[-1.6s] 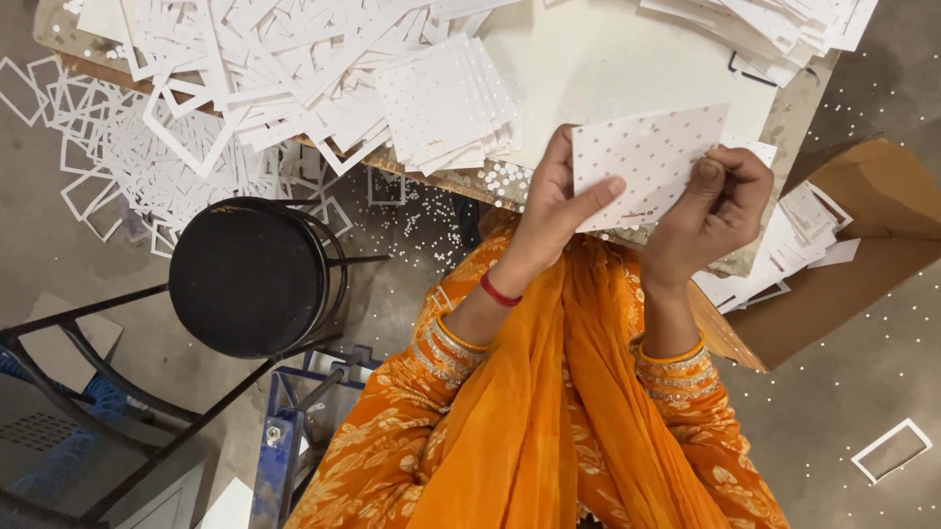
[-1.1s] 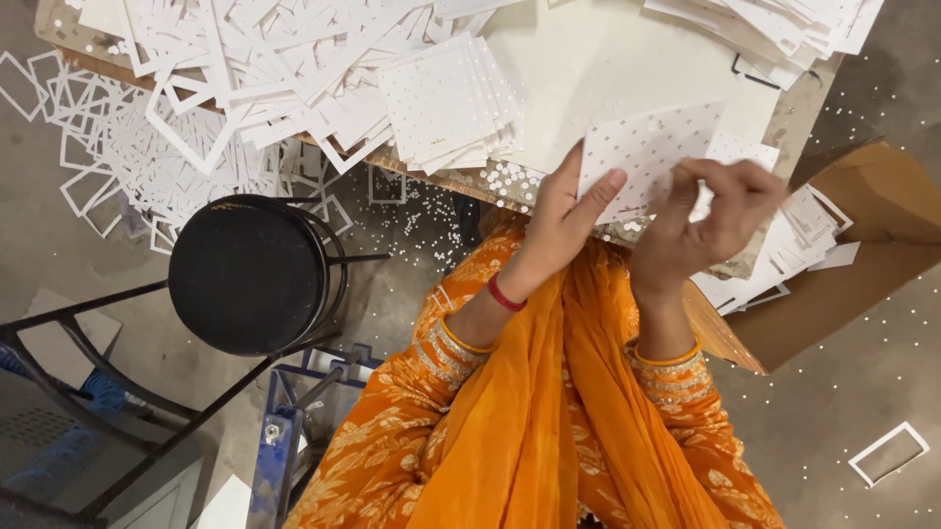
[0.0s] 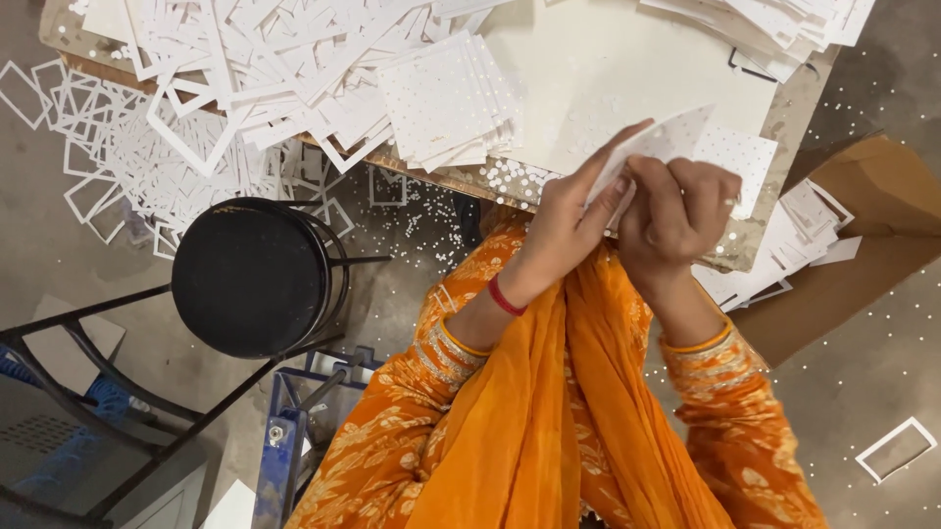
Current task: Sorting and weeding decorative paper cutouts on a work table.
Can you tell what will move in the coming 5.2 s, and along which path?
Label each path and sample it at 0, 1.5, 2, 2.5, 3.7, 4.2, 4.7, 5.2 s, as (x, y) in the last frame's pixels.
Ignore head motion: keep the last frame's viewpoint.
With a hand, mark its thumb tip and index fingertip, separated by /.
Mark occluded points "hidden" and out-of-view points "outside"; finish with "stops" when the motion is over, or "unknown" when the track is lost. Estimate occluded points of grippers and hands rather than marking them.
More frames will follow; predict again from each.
stack of white dotted cards: (644, 165) (640, 177) (639, 179) (632, 168) (408, 68) (448, 95) stops
left hand: (629, 179)/(636, 123) (618, 191)/(631, 171) (630, 188)/(645, 140) (610, 180)/(622, 156) (403, 83)/(382, 60) (429, 91)/(388, 48) (695, 191)/(674, 145) (694, 199)/(679, 158)
right hand: (648, 160)/(639, 157) (681, 156)/(685, 159) (683, 165)/(675, 158) (724, 131)/(726, 133) (672, 143)/(668, 145) (785, 206)/(782, 206) (772, 190)/(767, 192) (772, 190)/(767, 192)

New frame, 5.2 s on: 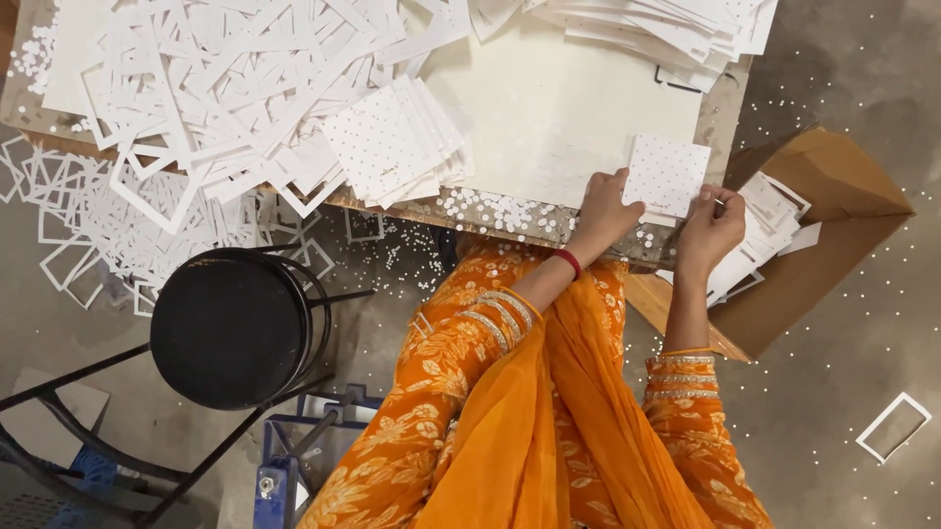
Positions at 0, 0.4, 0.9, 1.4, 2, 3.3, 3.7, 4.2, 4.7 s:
stack of white dotted cards: (666, 175) (667, 175) (669, 178) (652, 178) (603, 167) (589, 162) (589, 164) (612, 166) (606, 179)
left hand: (641, 207)/(623, 169) (637, 206)/(623, 169) (636, 204)/(628, 171) (616, 178)/(618, 166) (570, 164)/(577, 143) (552, 154)/(563, 139) (554, 155)/(564, 147) (606, 177)/(603, 134) (615, 180)/(628, 128)
right hand: (710, 192)/(706, 194) (711, 190)/(708, 191) (714, 190)/(710, 194) (693, 182)/(690, 183) (641, 178)/(637, 180) (621, 178)/(616, 179) (624, 171)/(620, 172) (666, 157)/(667, 160) (652, 148)/(662, 152)

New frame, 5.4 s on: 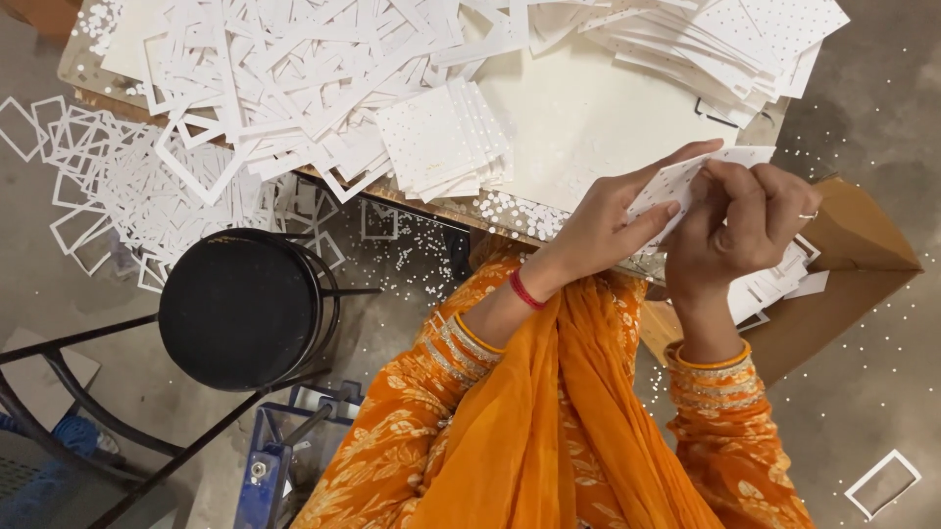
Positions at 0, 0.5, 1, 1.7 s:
stack of white dotted cards: (694, 188) (677, 166) (605, 180) (613, 184)
left hand: (677, 207)/(703, 144) (649, 180)/(661, 147) (593, 190)/(605, 171) (606, 193)/(615, 147)
right hand: (709, 166)/(713, 167) (732, 171)/(732, 173) (634, 185)/(631, 183) (631, 171)/(631, 169)

